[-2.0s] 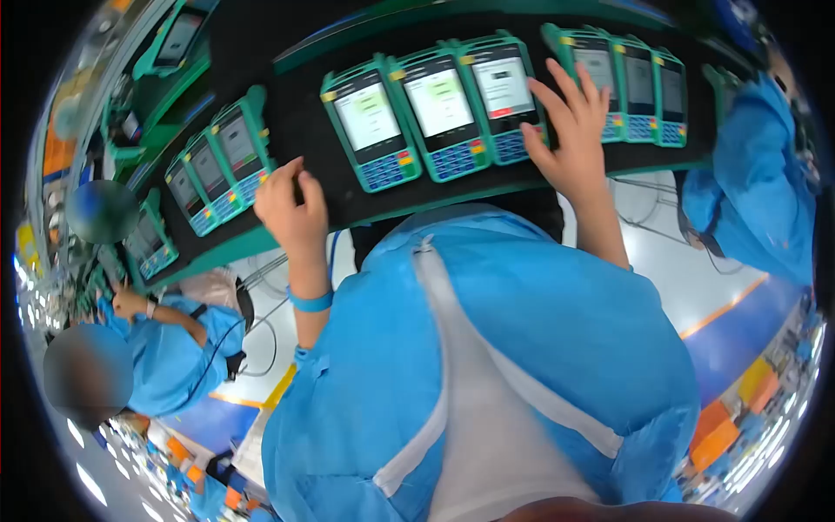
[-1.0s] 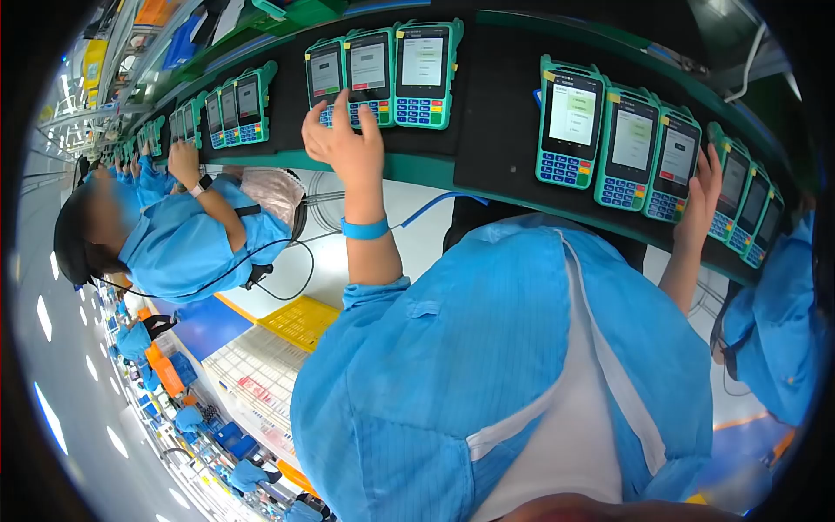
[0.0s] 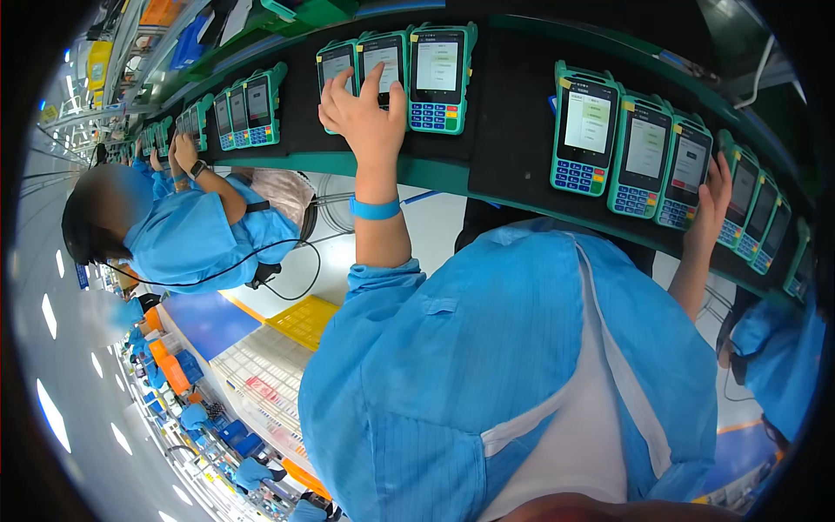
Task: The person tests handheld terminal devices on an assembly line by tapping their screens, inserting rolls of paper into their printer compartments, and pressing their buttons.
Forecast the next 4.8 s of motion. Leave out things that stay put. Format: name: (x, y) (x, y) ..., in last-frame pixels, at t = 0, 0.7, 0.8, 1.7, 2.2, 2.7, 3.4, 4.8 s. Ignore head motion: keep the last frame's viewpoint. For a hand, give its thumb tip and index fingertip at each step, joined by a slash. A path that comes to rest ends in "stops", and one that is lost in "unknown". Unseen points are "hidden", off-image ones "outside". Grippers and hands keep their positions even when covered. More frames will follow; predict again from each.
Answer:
left hand: (395, 86)/(385, 68) (484, 104)/(461, 58) (540, 126)/(515, 69) (582, 140)/(557, 82) (577, 137)/(557, 82) (577, 137)/(554, 83) (520, 159)/(501, 127) (516, 150)/(499, 110)
right hand: (703, 184)/(720, 156) (701, 186)/(721, 155) (694, 185)/(720, 155) (687, 193)/(697, 167) (744, 242)/(758, 233) (730, 231)/(744, 214) (687, 196)/(704, 165) (693, 193)/(720, 172)

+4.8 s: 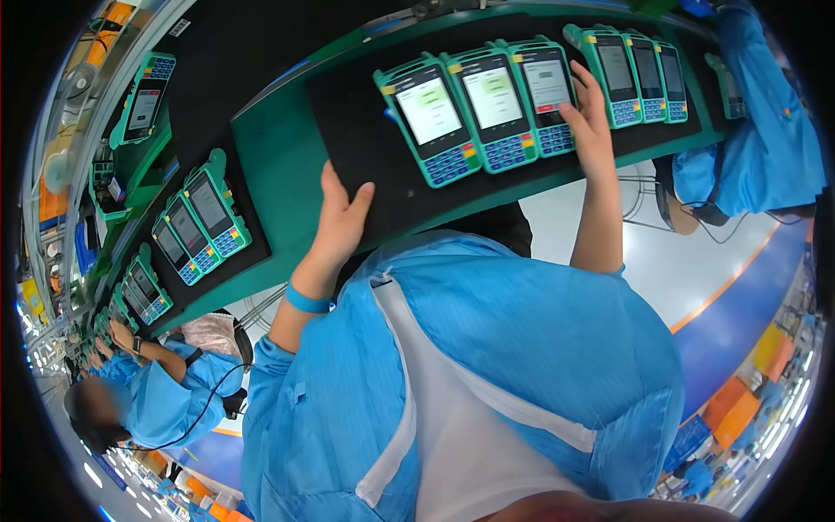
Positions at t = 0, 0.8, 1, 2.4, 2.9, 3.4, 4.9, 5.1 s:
green handheld terminal: (217, 210) (199, 225) (196, 223) (306, 168) (316, 164) (289, 182) stops
green handheld terminal: (192, 232) (179, 252) (179, 252) (263, 197) (273, 191) (250, 207) stops
green handheld terminal: (174, 249) (165, 269) (165, 271) (221, 227) (219, 227) (169, 275) stops
black mat: (200, 232) (183, 254) (182, 254) (268, 199) (273, 197) (255, 210) stops
left hand: (370, 183)/(337, 155) (231, 222)/(223, 209) (227, 219)/(222, 214) (171, 241)/(172, 245) (180, 227)/(186, 234) (253, 209)/(205, 191) (232, 223)/(217, 206) (266, 210)/(253, 189)
right hand: (561, 103)/(577, 65) (570, 103)/(578, 72) (565, 103)/(576, 72) (603, 98)/(584, 76) (574, 92)/(574, 68) (574, 95)/(575, 73) (576, 96)/(579, 73) (612, 96)/(586, 75)

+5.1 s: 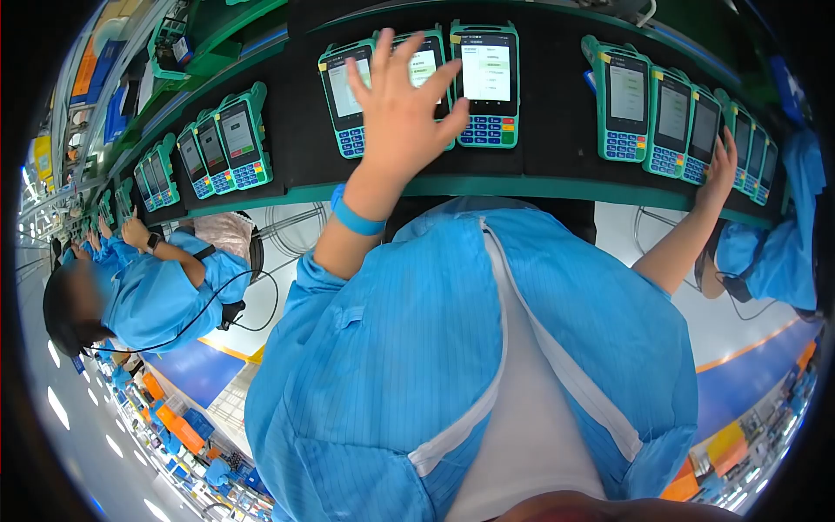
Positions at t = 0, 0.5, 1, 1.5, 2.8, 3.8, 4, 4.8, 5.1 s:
left hand: (457, 101)/(455, 71) (488, 99)/(488, 68) (310, 135)/(290, 121) (308, 140)/(299, 127) (207, 179)/(199, 169) (220, 149)/(214, 135) (235, 144)/(231, 128) (198, 158)/(189, 148) (196, 160)/(185, 150)
right hand: (734, 158)/(725, 133) (733, 160)/(728, 135) (724, 150)/(730, 134) (534, 106)/(559, 53) (492, 110)/(520, 52) stops

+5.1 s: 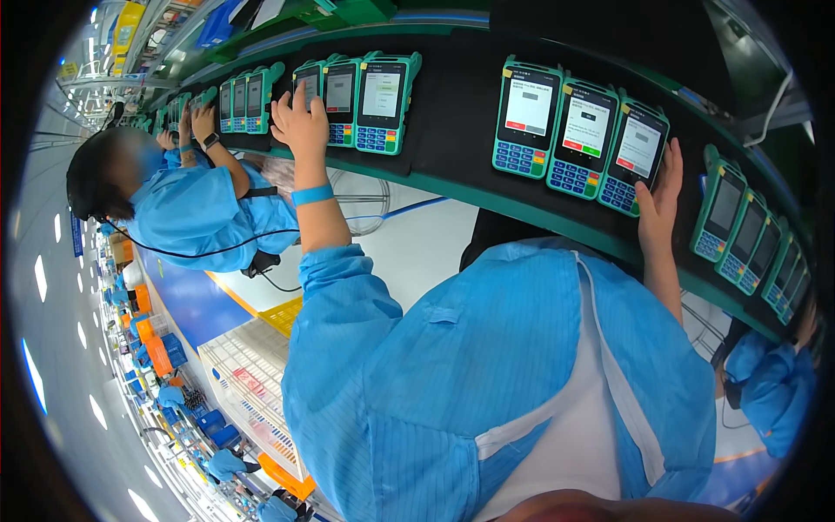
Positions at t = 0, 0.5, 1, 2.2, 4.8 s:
left hand: (317, 99)/(306, 84) (432, 162)/(411, 139) (424, 181)/(410, 161) (464, 96)/(422, 89) (462, 101)/(424, 90)
right hand: (638, 183)/(674, 141) (640, 183)/(674, 141) (607, 201)/(606, 164) (644, 192)/(674, 149) (649, 187)/(669, 150)

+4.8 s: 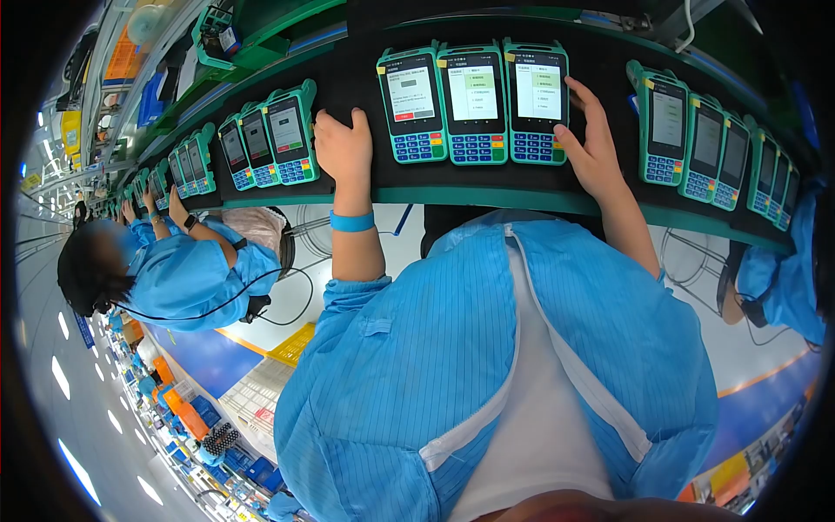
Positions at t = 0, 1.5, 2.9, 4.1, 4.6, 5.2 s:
left hand: (356, 111)/(322, 113) (391, 110)/(373, 97) (346, 89)/(322, 88) (306, 165)/(291, 152) (260, 168)/(248, 160) (236, 169)/(223, 167)

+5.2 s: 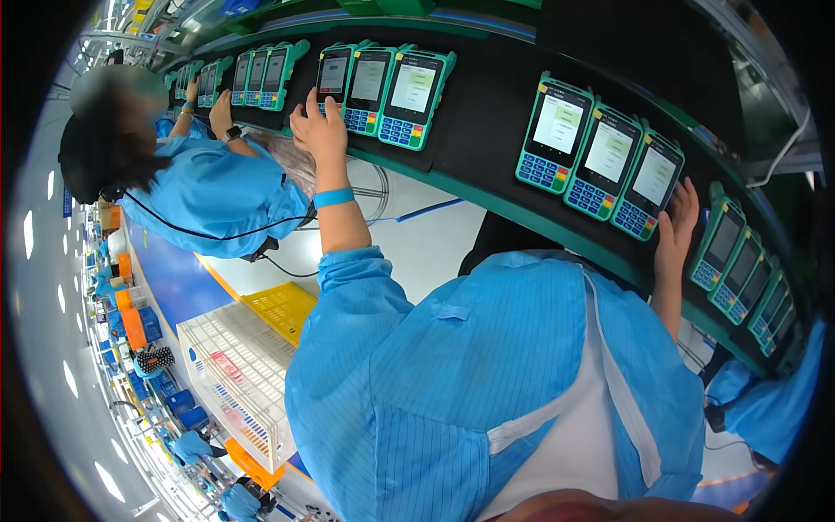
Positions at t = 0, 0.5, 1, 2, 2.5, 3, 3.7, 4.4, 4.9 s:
green handheld terminal: (412, 98) (412, 98) (412, 98) (412, 98) (412, 98) (412, 98) (332, 76) (400, 74) (411, 81)
green handheld terminal: (368, 89) (368, 89) (368, 89) (368, 89) (368, 89) (368, 89) (315, 73) (364, 75) (370, 77)
green handheld terminal: (333, 81) (333, 81) (333, 81) (333, 81) (333, 81) (333, 81) (294, 73) (334, 72) (337, 74)
black mat: (376, 95) (376, 95) (376, 95) (376, 95) (376, 95) (376, 95) (324, 73) (377, 76) (376, 83)
left hand: (329, 100)/(314, 91) (342, 90)/(324, 73) (349, 83)/(335, 65) (495, 131)/(475, 103) (501, 84)/(471, 88) (500, 97)/(471, 95) (359, 87)/(355, 83) (437, 91)/(436, 90) (464, 99)/(462, 98)

